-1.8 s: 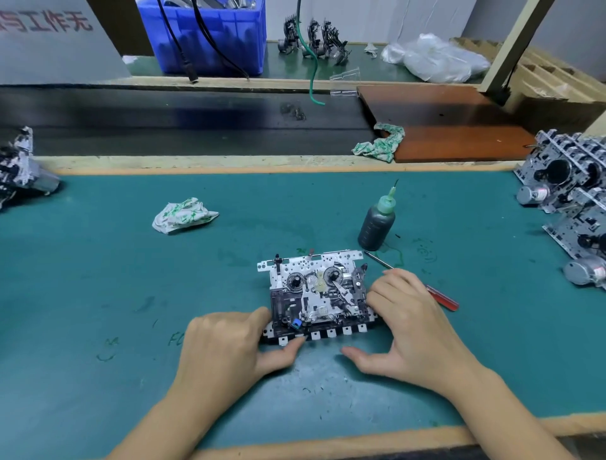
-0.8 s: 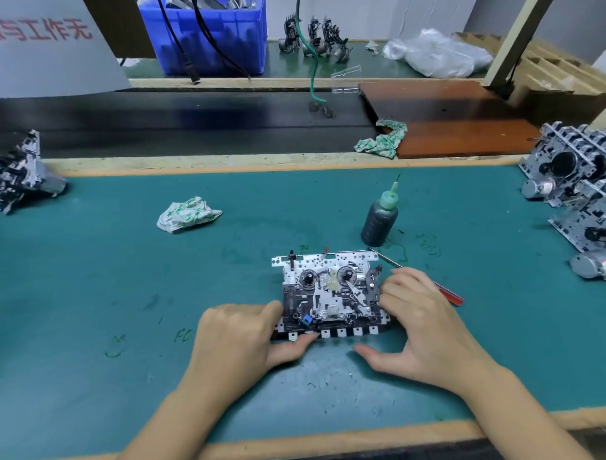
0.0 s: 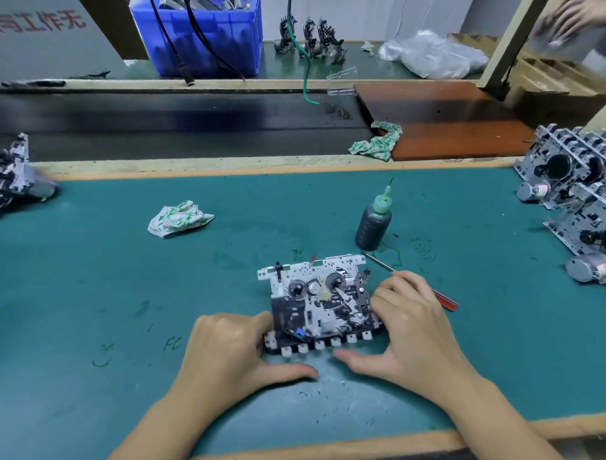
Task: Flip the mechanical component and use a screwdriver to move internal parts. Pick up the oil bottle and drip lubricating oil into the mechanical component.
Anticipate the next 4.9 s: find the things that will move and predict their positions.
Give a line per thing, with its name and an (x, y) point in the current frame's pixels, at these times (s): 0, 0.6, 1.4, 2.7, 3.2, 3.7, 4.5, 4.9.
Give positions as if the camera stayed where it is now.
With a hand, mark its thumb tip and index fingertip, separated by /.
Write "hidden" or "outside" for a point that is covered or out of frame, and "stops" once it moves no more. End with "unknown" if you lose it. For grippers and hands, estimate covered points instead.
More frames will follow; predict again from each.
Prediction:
metal cassette deck mechanism: (320, 304) (316, 302) (302, 295) (309, 295) (308, 296) (308, 298) (339, 301) (355, 308)
dark oil bottle with green nozzle: (373, 226) (373, 226) (375, 224) (393, 285) (387, 288) (411, 242) (381, 216) (351, 228)
left hand: (320, 374)/(253, 355) (315, 345)/(251, 346) (311, 335)/(263, 340) (316, 336)/(268, 339) (316, 336)/(267, 341) (311, 334)/(250, 348) (361, 346)/(349, 319) (364, 367)/(360, 292)
right hand: (335, 340)/(383, 328) (337, 335)/(377, 327) (355, 235)/(371, 214) (386, 259)/(386, 277) (381, 264)/(387, 285) (412, 240)/(424, 242) (370, 226)/(384, 198) (344, 244)/(345, 212)

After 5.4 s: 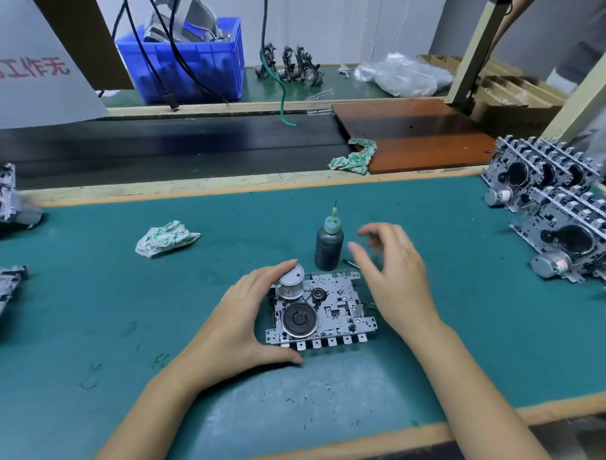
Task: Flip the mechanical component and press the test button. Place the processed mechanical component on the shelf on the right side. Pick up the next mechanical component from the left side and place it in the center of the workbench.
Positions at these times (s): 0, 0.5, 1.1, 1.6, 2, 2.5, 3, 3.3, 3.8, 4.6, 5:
metal cassette deck mechanism: (319, 309) (311, 322) (518, 277) outside outside outside hidden hidden hidden hidden hidden
metal cassette deck mechanism: (9, 285) hidden hidden hidden hidden hidden outside outside (11, 205) (279, 312) (289, 316)
left hand: (309, 369)/(302, 261) (300, 327)/(289, 309) (480, 322)/(448, 283) outside outside (407, 286)/(393, 308) outside outside (3, 245)/(14, 191) (276, 336)/(304, 330) (283, 370)/(276, 261)
right hand: (352, 241)/(357, 238) (334, 323)/(336, 362) (528, 237)/(571, 307) outside outside (407, 265)/(418, 277) (21, 277)/(30, 273) outside (72, 225)/(47, 233) (317, 270)/(309, 265) (350, 270)/(346, 274)

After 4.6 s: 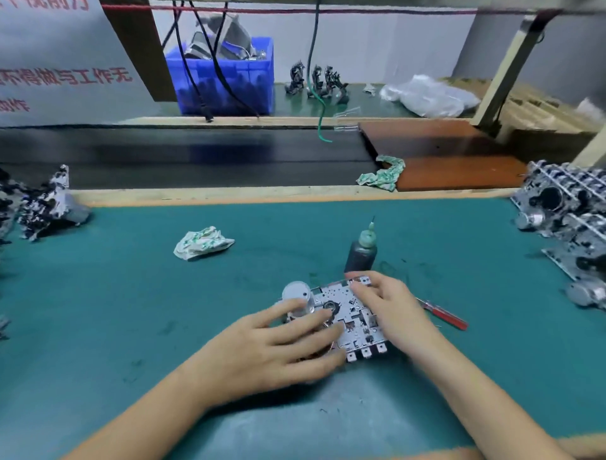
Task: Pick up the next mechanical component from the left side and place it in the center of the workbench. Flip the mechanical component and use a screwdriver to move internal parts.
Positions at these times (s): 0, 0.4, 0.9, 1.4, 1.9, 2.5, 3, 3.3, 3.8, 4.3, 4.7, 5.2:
metal cassette deck mechanism: (336, 321) (339, 327) (345, 326) (348, 325) (341, 327) (339, 306) (312, 307) (313, 309) stops
green-handled screwdriver: (406, 320) (406, 320) (406, 320) (406, 320) (406, 320) (406, 320) (406, 320) (410, 297) (378, 337) (389, 347) (385, 344) (396, 361)
left hand: (314, 345)/(341, 341) (319, 379)/(317, 271) (329, 375)/(324, 260) (337, 383)/(332, 272) (332, 379)/(330, 271) (282, 287)/(348, 323) (282, 255)/(345, 279) (287, 260)/(344, 289) (292, 262)/(346, 291) (293, 263)/(347, 293) stops
right hand: (350, 282)/(341, 277) (383, 285)/(377, 288) (378, 288)/(374, 290) (386, 284)/(379, 286) (351, 382)/(338, 270) (361, 395)/(321, 313) (373, 292)/(391, 291) (383, 287)/(393, 294) (341, 308)/(362, 348) (342, 314)/(360, 350) (343, 313)/(353, 353) (340, 315)/(368, 356)

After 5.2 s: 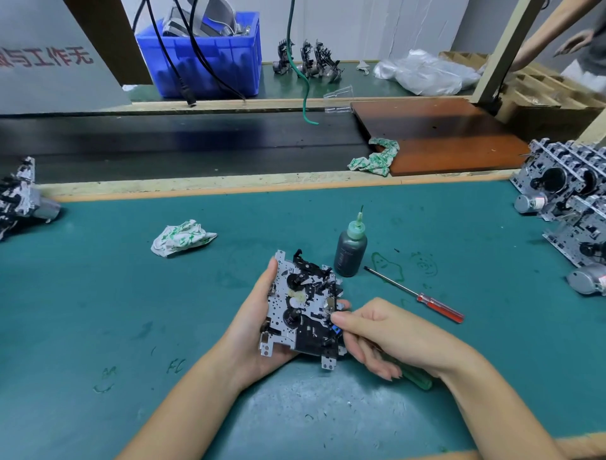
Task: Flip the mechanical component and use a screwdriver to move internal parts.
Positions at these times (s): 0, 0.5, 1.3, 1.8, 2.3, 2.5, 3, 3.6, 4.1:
metal cassette deck mechanism: (302, 309) (302, 311) (300, 290) (302, 308) (302, 309) (302, 308) (302, 310) (307, 303) (307, 302)
green-handled screwdriver: (388, 358) (388, 349) (388, 334) (378, 339) (373, 346) (374, 347) (387, 341) (403, 333) (401, 321)
left hand: (280, 259)/(335, 288) (279, 261)/(331, 289) (253, 247)/(324, 269) (273, 262)/(329, 287) (281, 265)/(330, 286) (281, 264)/(331, 286) (280, 263)/(330, 285) (257, 251)/(334, 281) (244, 250)/(333, 275)
right hand: (326, 313)/(356, 357) (329, 307)/(372, 354) (347, 284)/(366, 327) (332, 303)/(356, 352) (333, 313)/(358, 360) (329, 313)/(359, 360) (328, 309)/(375, 357) (350, 282)/(368, 324) (358, 275)/(357, 313)

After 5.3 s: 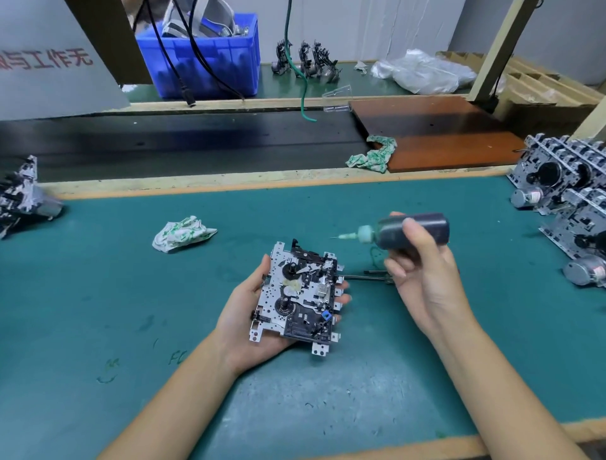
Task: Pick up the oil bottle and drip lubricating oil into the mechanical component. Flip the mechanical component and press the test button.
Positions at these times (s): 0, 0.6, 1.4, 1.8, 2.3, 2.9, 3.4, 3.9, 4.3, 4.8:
metal cassette deck mechanism: (298, 297) (298, 298) (297, 296) (301, 288) (302, 305) (319, 318) (317, 317) (321, 316) (323, 319) (328, 323)
dark oil bottle with green nozzle: (407, 231) (397, 249) (395, 246) (377, 235) (358, 248) stops
left hand: (275, 253)/(330, 273) (279, 255)/(330, 272) (276, 254)/(330, 272) (247, 241)/(330, 270) (271, 242)/(351, 284) (271, 240)/(290, 308) (316, 368)/(259, 374) (302, 358)/(253, 368) (320, 362)/(263, 371) (321, 396)/(265, 379)
right hand: (403, 224)/(394, 220) (401, 223)/(390, 252) (391, 218)/(385, 241) (360, 246)/(377, 221) (384, 248)/(399, 226) (348, 355)/(378, 333) (340, 349)/(383, 342) (347, 362)/(385, 344) (346, 366)/(384, 350) (345, 361)/(391, 350)

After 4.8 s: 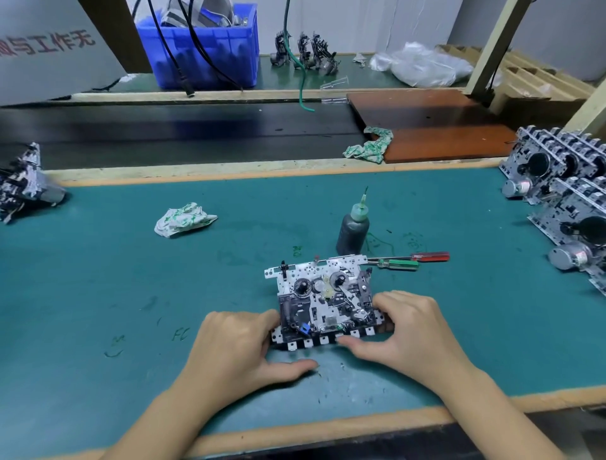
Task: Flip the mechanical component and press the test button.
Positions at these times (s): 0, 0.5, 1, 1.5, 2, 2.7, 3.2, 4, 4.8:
left hand: (316, 367)/(264, 352) (305, 343)/(258, 347) (321, 368)/(257, 350) (319, 360)/(260, 343) (309, 357)/(261, 339) (319, 335)/(261, 347) (328, 364)/(271, 349) (277, 270)/(246, 327) (347, 275)/(342, 273)
right hand: (339, 336)/(383, 327) (344, 332)/(385, 331) (348, 335)/(388, 336) (342, 338)/(383, 332) (341, 328)/(382, 328) (341, 347)/(384, 332) (344, 337)/(383, 326) (344, 268)/(378, 331) (336, 301)/(334, 273)

